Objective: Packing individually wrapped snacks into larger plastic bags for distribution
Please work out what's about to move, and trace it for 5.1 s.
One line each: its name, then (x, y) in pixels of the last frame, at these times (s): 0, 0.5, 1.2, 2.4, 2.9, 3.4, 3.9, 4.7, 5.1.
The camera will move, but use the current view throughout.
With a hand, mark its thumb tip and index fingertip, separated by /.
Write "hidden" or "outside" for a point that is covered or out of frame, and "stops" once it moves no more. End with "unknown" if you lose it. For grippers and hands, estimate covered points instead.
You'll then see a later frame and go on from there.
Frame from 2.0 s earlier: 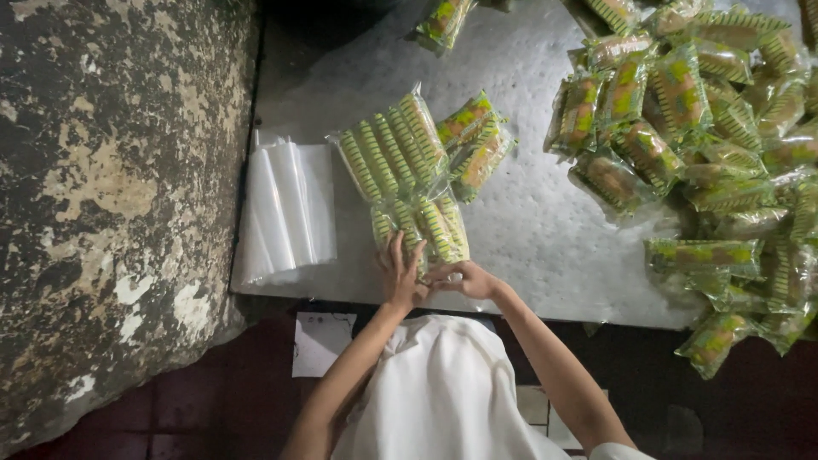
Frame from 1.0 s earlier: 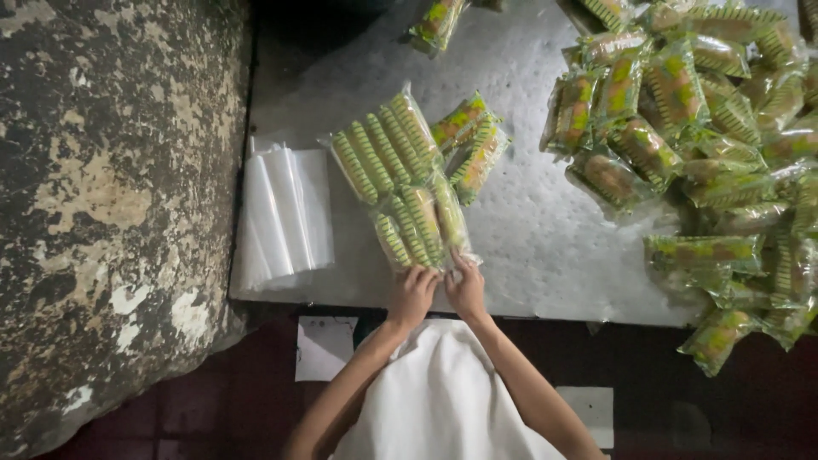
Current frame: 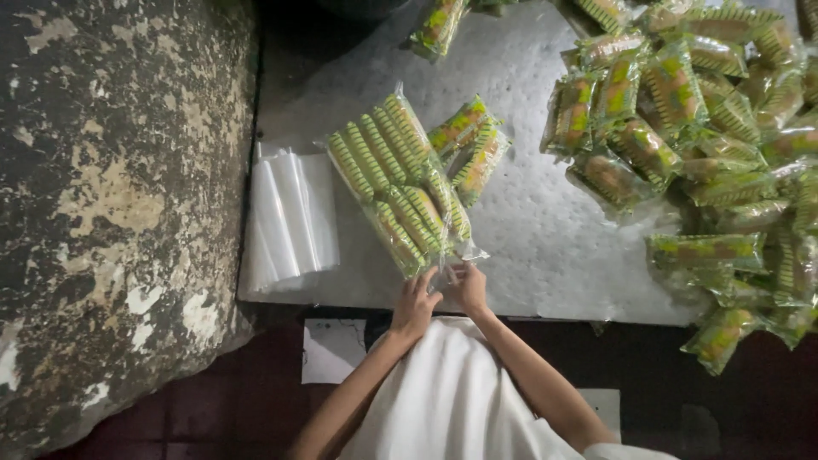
green wrapped snack: (608, 183) (608, 183) (607, 170) (454, 249) (450, 219) hidden hidden hidden hidden
left hand: (440, 297)/(437, 298) (430, 272)/(442, 248) (431, 247)/(435, 238) (423, 255)/(441, 231) (482, 295)/(493, 248) (441, 251)/(442, 209) (445, 260)/(445, 219) (450, 244)/(441, 201) (442, 256)/(408, 256)
right hand: (446, 268)/(451, 265) (454, 244)/(455, 246) (595, 188)/(636, 158) (467, 267)/(460, 245) (464, 274)/(469, 250) (462, 258)/(457, 235) (464, 250)/(451, 231) (444, 244)/(449, 220) (433, 275)/(438, 262)

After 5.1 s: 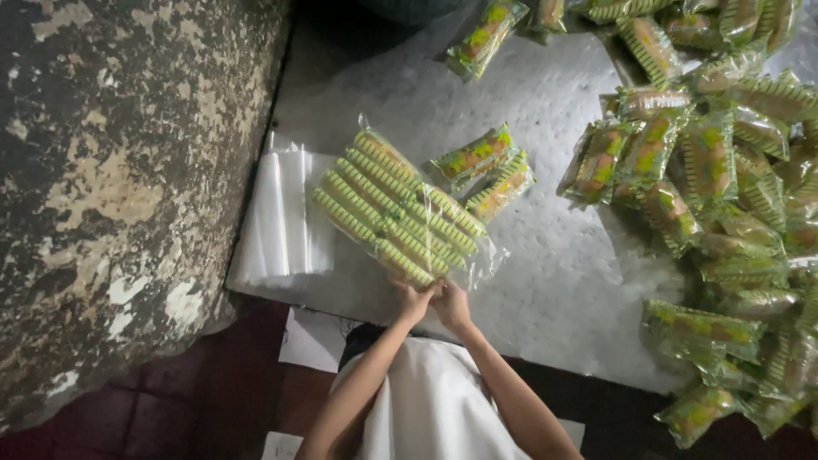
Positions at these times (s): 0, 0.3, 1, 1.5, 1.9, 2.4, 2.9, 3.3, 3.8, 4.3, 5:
clear bag filled with snacks: (401, 211) (403, 209) (395, 205) (394, 207) (397, 211) (397, 208) (392, 202) (397, 207) (397, 201) (399, 196) (393, 187)
left hand: (440, 278)/(405, 270) (434, 283)/(418, 284) (448, 280)/(457, 249) (458, 272)/(462, 239) (407, 261)/(364, 266) (417, 271)/(373, 247) (431, 266)/(429, 236) (404, 263)/(370, 265) (398, 257)/(375, 256) (436, 262)/(403, 266) (439, 257)/(437, 223)
right hand: (427, 298)/(434, 285) (422, 296)/(424, 276) (464, 274)/(465, 263) (462, 254)/(464, 240) (431, 295)/(437, 290) (445, 284)/(455, 274) (443, 260)/(442, 259) (434, 274)/(439, 264) (437, 274)/(434, 267) (433, 268)/(443, 252) (446, 251)/(455, 244)

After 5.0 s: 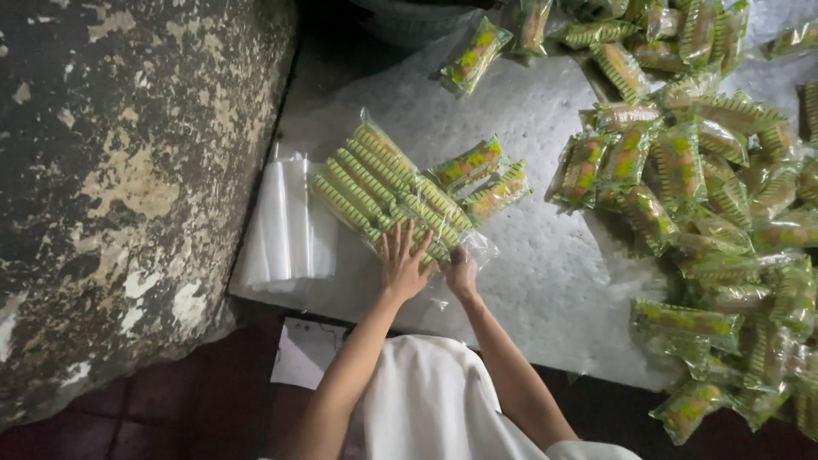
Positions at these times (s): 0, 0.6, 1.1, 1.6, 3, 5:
clear bag filled with snacks: (390, 198) (393, 203) (400, 206) (436, 238) (409, 221) hidden
left hand: (436, 261)/(434, 229) (447, 297)/(427, 260) (370, 221)/(365, 234) (377, 219)/(414, 213) (456, 283)/(460, 248) (431, 263)/(426, 255)
right hand: (441, 260)/(449, 253) (443, 265)/(473, 247) (447, 278)/(448, 266) (447, 314)/(450, 331) (437, 290)/(453, 279) outside/(814, 314)

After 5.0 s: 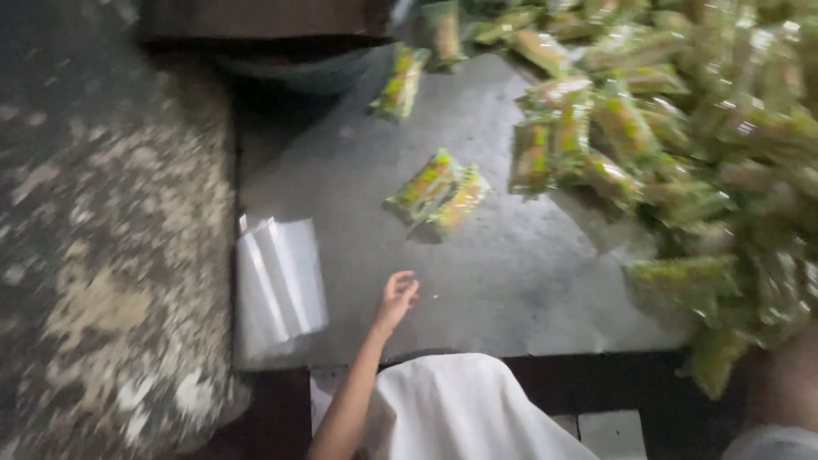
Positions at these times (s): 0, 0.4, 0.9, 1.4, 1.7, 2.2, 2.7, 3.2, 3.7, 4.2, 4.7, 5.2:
empty clear plastic bag: hidden (282, 274) (278, 274) (256, 288) (282, 325) (397, 292) (409, 268) (423, 271) (428, 261) (418, 260) (281, 332) (363, 302)
green wrapped snack: (459, 202) (459, 202) (459, 202) (459, 202) (459, 202) (459, 202) (459, 202) (459, 202) (459, 202) (459, 202) (462, 195) (441, 258)
left hand: (417, 280)/(412, 274) (304, 293)/(276, 282) (266, 302)/(266, 298) (219, 307)/(221, 310) (234, 299)/(239, 310) (322, 324)/(323, 267) (351, 261)/(353, 270) (401, 266)/(412, 239) (395, 281)/(402, 263) (332, 288)/(334, 282) (194, 378)/(189, 354) (420, 301)/(407, 260)
right hand: outside/(799, 223) (548, 242)/(550, 234) (414, 309)/(412, 303) (408, 294)/(408, 285) (342, 339)/(340, 258) (463, 230)/(460, 229) (490, 200)/(518, 158) (417, 272)/(413, 213) (400, 271)/(381, 251) (362, 295)/(362, 285) (439, 227)/(442, 194) (488, 283)/(465, 220)

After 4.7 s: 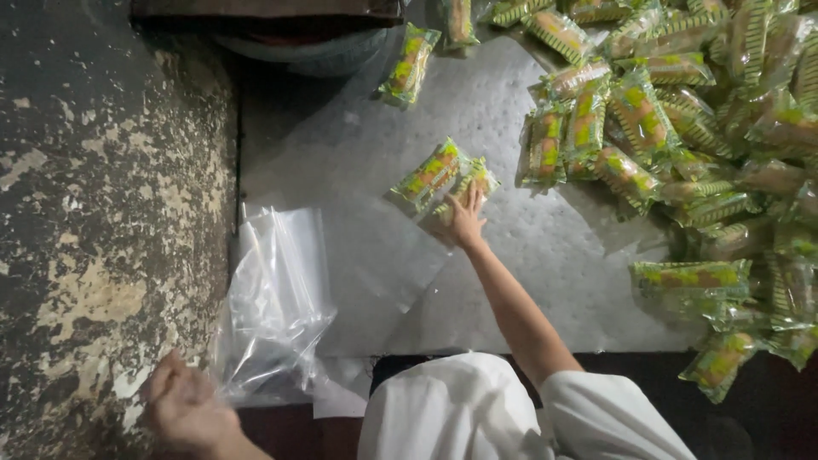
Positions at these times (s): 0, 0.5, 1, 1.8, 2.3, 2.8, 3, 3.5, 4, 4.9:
empty clear plastic bag: (271, 335) (354, 310) (433, 316) (382, 259) (383, 272) (455, 248) (494, 218) (423, 270) (384, 316) (365, 298)
green wrapped snack: (465, 192) (438, 261) (422, 253) (487, 271) (472, 302) (558, 300) (549, 301) (550, 304) (517, 315) (514, 334)
green wrapped snack: (428, 175) (428, 175) (428, 175) (448, 169) (475, 268) (567, 273) (566, 276) (562, 276) (523, 288) (519, 312)
green wrapped snack: (544, 146) (544, 146) (544, 146) (544, 146) (544, 146) (544, 146) (548, 134) (464, 193) (435, 247) (432, 241)
green wrapped snack: (587, 124) (587, 124) (587, 124) (587, 124) (587, 124) (587, 124) (589, 113) (510, 188) (479, 259) (462, 262)
left hand: (181, 380)/(176, 356) (412, 311)/(402, 266) (414, 250)/(417, 263) (440, 199)/(434, 171) (448, 281)/(467, 256) (565, 233)/(563, 191) (595, 186)/(599, 127) (480, 222)/(502, 210) (481, 297)/(470, 269) (437, 260)/(408, 243)
right hand: (440, 224)/(445, 190) (486, 290)/(465, 223) (520, 246)/(490, 215) (535, 271)/(551, 233) (506, 298)/(500, 246) (592, 298)/(606, 258) (591, 301)/(606, 265) (594, 301)/(606, 266) (545, 317)/(552, 264) (516, 354)/(525, 297)

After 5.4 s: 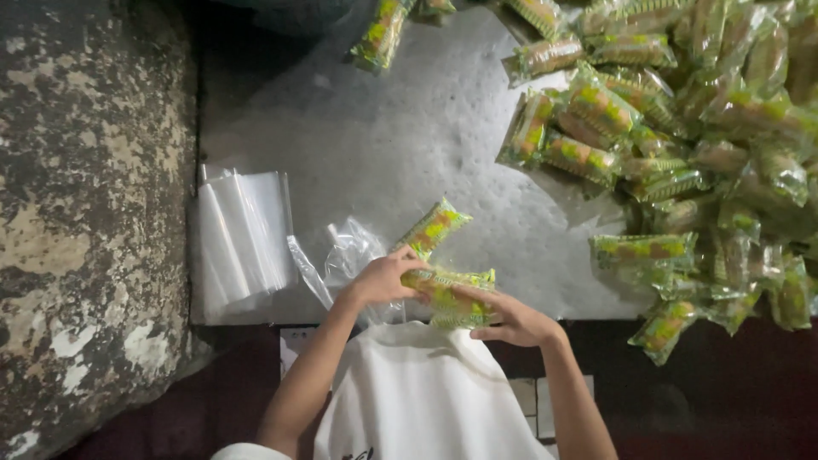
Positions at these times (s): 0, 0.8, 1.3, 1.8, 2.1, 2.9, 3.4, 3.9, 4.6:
empty clear plastic bag: (339, 262) (362, 250) (340, 180) (348, 170) (330, 234) (343, 220) (361, 158) (353, 203) (310, 175)
green wrapped snack: (460, 316) (497, 268) (411, 285) (421, 240) (448, 247) (387, 236) (381, 254) (376, 270) (375, 250)
green wrapped snack: (458, 300) (500, 251) (414, 269) (433, 221) (469, 230) (406, 220) (382, 250) (361, 277) (362, 259)
green wrapped snack: (450, 282) (504, 228) (426, 258) (459, 207) (502, 215) (443, 220) (417, 176) (348, 293) (349, 269)
green wrapped snack: (432, 229) (421, 223) (433, 240) (494, 205) (548, 226) (483, 238) (437, 233) (370, 331) (362, 300)
left hand: (429, 305)/(432, 275) (411, 252)/(406, 223) (400, 238)/(421, 223) (319, 185)/(303, 162) (351, 236)/(350, 201) (409, 262)/(415, 254) (344, 261)/(349, 243) (311, 253)/(335, 217) (323, 248)/(324, 222)
right hand: (464, 342)/(450, 287) (554, 243)/(514, 230) (452, 231)/(427, 238) (507, 210)/(472, 210) (555, 240)/(524, 232) (482, 264)/(467, 257) (445, 259)/(445, 247) (376, 346)/(387, 334) (368, 314)/(375, 296)

